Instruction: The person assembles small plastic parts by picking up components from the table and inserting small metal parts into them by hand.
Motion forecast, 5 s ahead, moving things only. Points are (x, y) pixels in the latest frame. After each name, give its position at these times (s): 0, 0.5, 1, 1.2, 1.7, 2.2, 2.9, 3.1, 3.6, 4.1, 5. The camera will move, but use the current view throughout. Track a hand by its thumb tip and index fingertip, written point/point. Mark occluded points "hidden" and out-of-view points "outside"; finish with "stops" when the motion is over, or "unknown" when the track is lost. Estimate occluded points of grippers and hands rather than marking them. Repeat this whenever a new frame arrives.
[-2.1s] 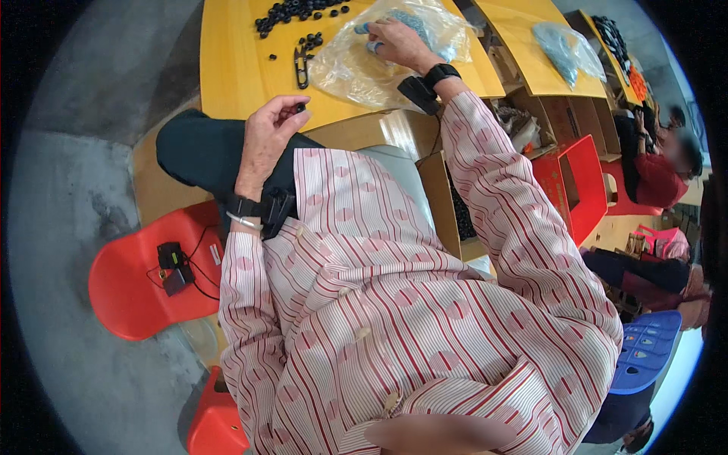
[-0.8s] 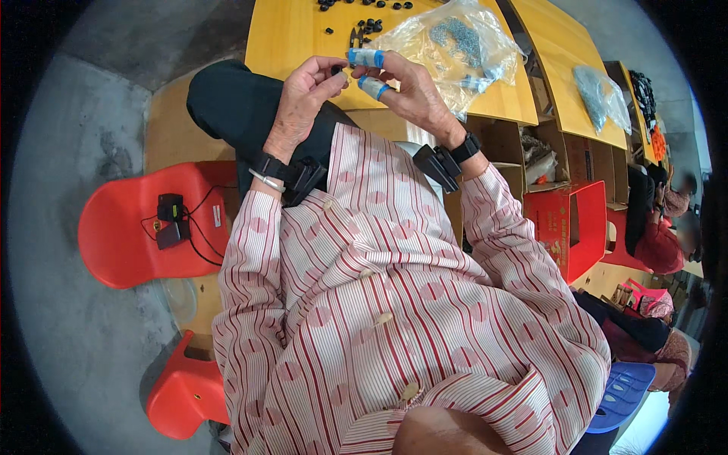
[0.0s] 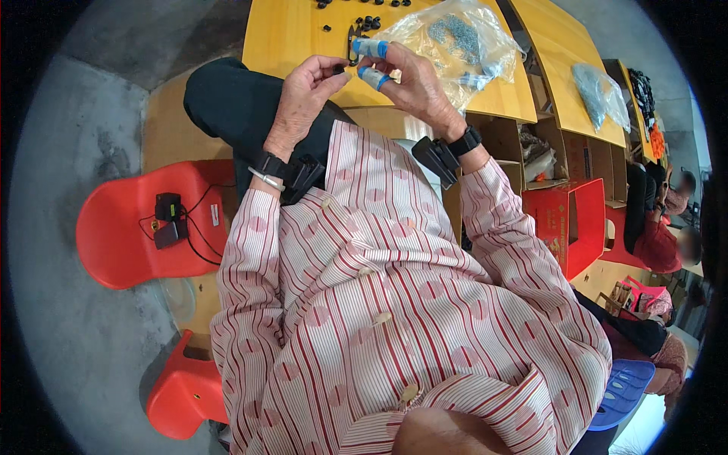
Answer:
black plastic cord-lock housing: (339, 68) (345, 75) (346, 75) (345, 74) (349, 79) (352, 84) (341, 72) (328, 64) (315, 58) (312, 57) (322, 59)
black plastic cord-lock plunger: (326, 27) (326, 27) (326, 27) (326, 27) (326, 27) (326, 27) (322, 36) (323, 40) (325, 52) (328, 70) hidden
small metal spring: (348, 67) (348, 75) (347, 75) (346, 74) (350, 79) (353, 84) (341, 72) (329, 64) (315, 58) (312, 57) hidden
left hand: (345, 77)/(347, 64) (350, 83)/(347, 72) (351, 85)/(349, 73) (351, 84)/(352, 70) (350, 87)/(353, 74) (357, 93)/(359, 82) (348, 81)/(352, 68) (339, 71)/(339, 59) (325, 62)/(321, 52) (323, 61)/(321, 54) (330, 63)/(331, 56)
right hand: (369, 76)/(360, 48) (369, 75)/(365, 62) (363, 66)/(361, 50) (373, 65)/(367, 45) (376, 90)/(363, 77) (379, 23)/(374, 10) (326, 33)/(322, 23) (338, 30)/(333, 16) (343, 64)/(334, 48) (346, 68)/(337, 51) (344, 76)/(338, 58)

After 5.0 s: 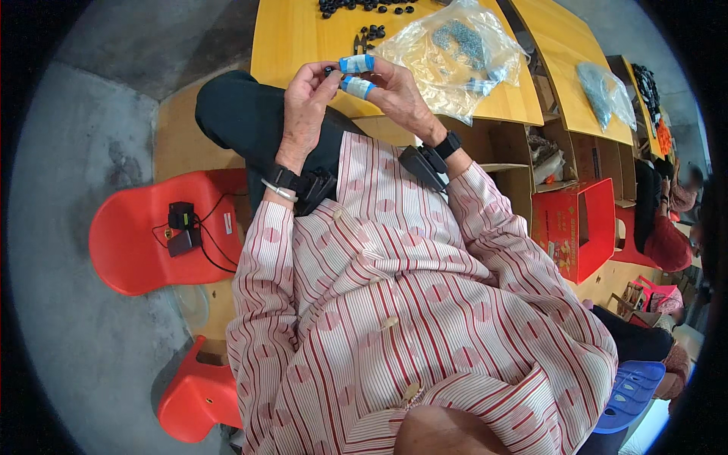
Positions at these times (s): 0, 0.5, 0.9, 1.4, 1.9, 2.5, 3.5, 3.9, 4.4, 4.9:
black plastic cord-lock housing: (329, 71) (340, 77) (344, 82) stops
left hand: (337, 74)/(337, 67) (349, 84)/(342, 73) (354, 92)/(348, 78) (349, 89)/(353, 81) (351, 90)/(352, 85) (352, 91)/(352, 84) (346, 86)/(352, 83) (345, 86)/(353, 84) (351, 92)/(355, 86) (342, 83)/(350, 81)
right hand: (350, 86)/(344, 69) (361, 71)/(354, 53) (361, 74)/(355, 58) (365, 79)/(357, 57) (365, 79)/(357, 56) (361, 82)/(353, 57) (366, 74)/(358, 55) (359, 80)/(347, 59) (357, 81)/(349, 61) (368, 78)/(359, 58)

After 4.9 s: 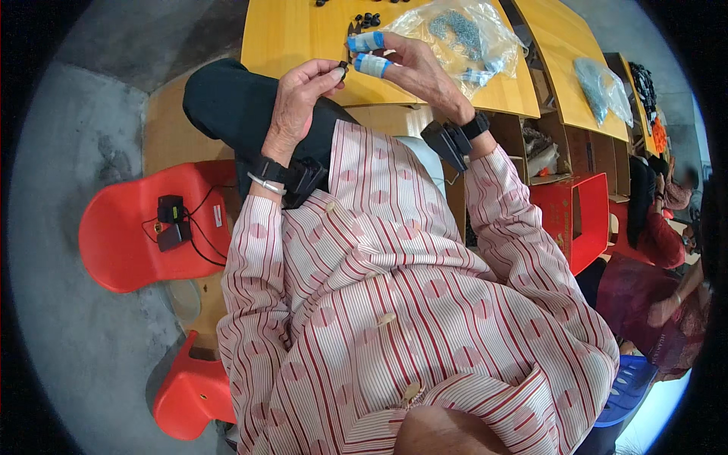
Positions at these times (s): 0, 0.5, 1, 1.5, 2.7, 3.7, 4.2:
black plastic cord-lock housing: (342, 68) (339, 63) (339, 70) (336, 84) (326, 91) (320, 97) (312, 102)
black plastic cord-lock plunger: (344, 64) (340, 54) (339, 62) (337, 70) (326, 80) (320, 88) (311, 95)
left hand: (335, 71)/(344, 69) (331, 63)/(344, 63) (326, 68)/(342, 68) (313, 86)/(329, 81) (317, 99)/(328, 89) (313, 106)/(321, 95) (304, 114)/(313, 104)
right hand: (362, 67)/(354, 46) (361, 88)/(352, 50) (347, 93)/(341, 53) (342, 102)/(351, 65) (341, 114)/(335, 70) (335, 113)/(337, 79) (334, 115)/(331, 92)

